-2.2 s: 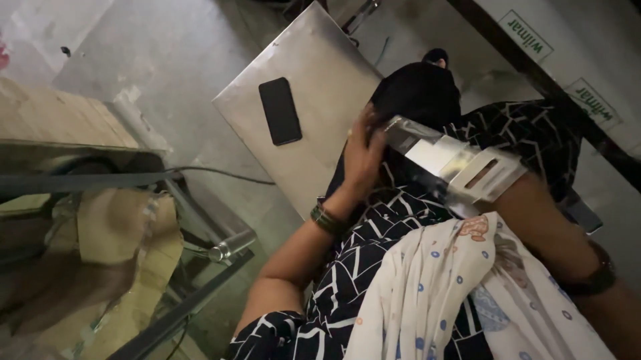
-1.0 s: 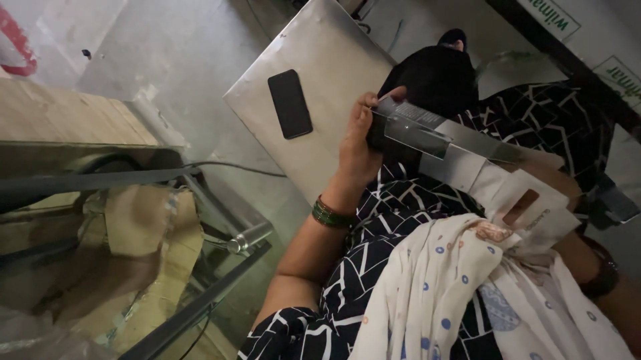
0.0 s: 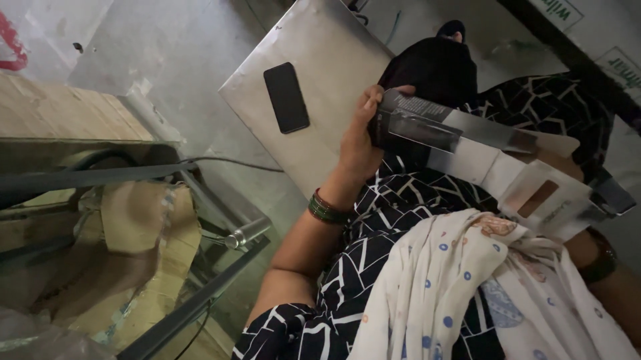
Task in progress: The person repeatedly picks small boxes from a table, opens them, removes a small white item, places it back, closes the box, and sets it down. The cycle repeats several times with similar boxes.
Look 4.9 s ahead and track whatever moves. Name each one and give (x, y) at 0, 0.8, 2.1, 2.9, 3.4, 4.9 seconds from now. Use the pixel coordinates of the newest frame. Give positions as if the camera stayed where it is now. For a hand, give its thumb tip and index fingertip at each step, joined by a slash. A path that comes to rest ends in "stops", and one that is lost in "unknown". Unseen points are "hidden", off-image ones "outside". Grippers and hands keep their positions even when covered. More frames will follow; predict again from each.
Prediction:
black and silver carton with white slotted flap: (463, 140) (461, 143) (446, 149) (449, 144) (456, 144) (420, 132)
left hand: (370, 100)/(380, 99) (372, 107)/(388, 104) (369, 109)/(385, 109) (366, 111)/(383, 108) (377, 117)/(392, 112) (419, 151)/(387, 102)
right hand: (503, 195)/(508, 183) (492, 191)/(499, 180) (488, 192)/(493, 178) (491, 186)/(496, 172) (499, 172)/(505, 157) (468, 150)/(454, 125)

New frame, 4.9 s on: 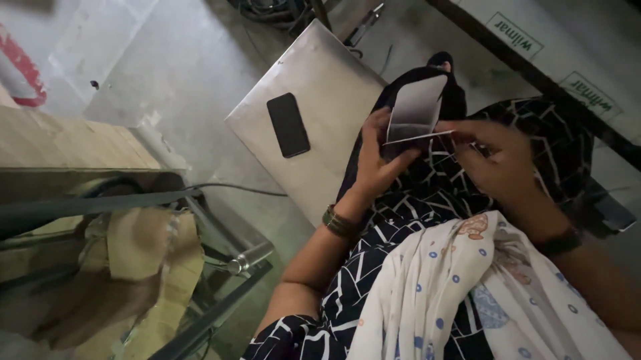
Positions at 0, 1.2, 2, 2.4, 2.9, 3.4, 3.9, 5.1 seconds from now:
black and silver carton with white slotted flap: (416, 135) (422, 135) (422, 145) (426, 148) (422, 149) (406, 147) (424, 138) (425, 126)
left hand: (415, 153)/(384, 110) (428, 142)/(426, 131) (396, 145)/(388, 138) (408, 151)/(400, 145) (399, 148)/(403, 137) (403, 146)/(397, 135) (423, 156)/(407, 114) (419, 156)/(412, 108)
right hand: (460, 148)/(445, 126) (432, 147)/(435, 130) (437, 160)/(444, 146) (443, 164)/(443, 147) (439, 152)/(435, 138) (426, 150)/(424, 139) (438, 157)/(446, 121) (445, 147)/(458, 127)

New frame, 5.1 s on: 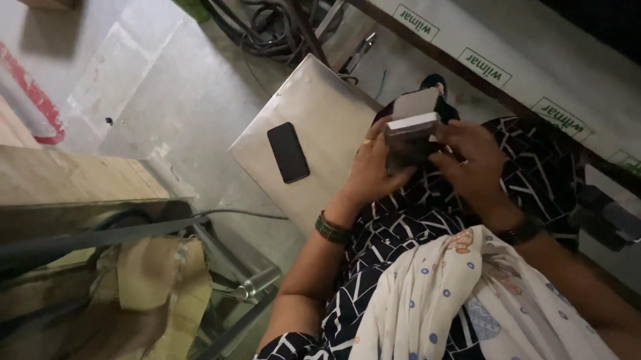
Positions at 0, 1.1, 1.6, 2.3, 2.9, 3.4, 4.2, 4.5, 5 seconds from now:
black and silver carton with white slotted flap: (412, 138) (410, 131) (407, 146) (398, 144) (399, 143) (402, 145) (398, 145) (399, 142) (394, 140)
left hand: (410, 166)/(397, 122) (404, 167)/(397, 135) (402, 175)/(395, 140) (401, 168)/(388, 135) (402, 168)/(388, 134) (396, 172)/(388, 135) stops
right hand: (434, 156)/(442, 136) (419, 144)/(421, 127) (422, 163)/(411, 150) (415, 163)/(407, 150) (418, 164)/(404, 144) (413, 173)/(402, 135) (402, 168)/(396, 150) (399, 172)/(395, 145) (397, 149)/(397, 147)

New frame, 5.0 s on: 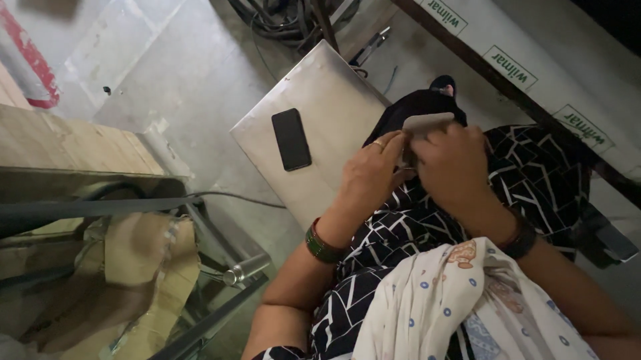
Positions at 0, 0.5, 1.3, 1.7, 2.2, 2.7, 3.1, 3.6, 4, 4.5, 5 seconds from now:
black and silver carton with white slotted flap: (416, 142) (416, 146) (420, 146) (425, 149) (422, 150) (415, 142) (434, 134) (404, 129) (422, 138) (406, 142) (406, 142)
left hand: (411, 174)/(407, 134) (413, 173)/(407, 136) (415, 173)/(409, 136) (412, 175)/(411, 137) (416, 176)/(409, 141) (411, 169)/(406, 131) (418, 166)/(418, 132) (400, 153)/(367, 115) (413, 163)/(411, 136) (405, 161)/(393, 137) (408, 163)/(398, 146)
right hand: (416, 152)/(417, 149) (414, 159)/(415, 153) (437, 151)/(432, 143) (445, 142)/(444, 135) (439, 142)/(445, 136) (432, 130)/(439, 129) (448, 123)/(451, 123) (451, 112)/(437, 94) (433, 134)/(425, 120) (422, 158)/(416, 136) (418, 151)/(415, 142)

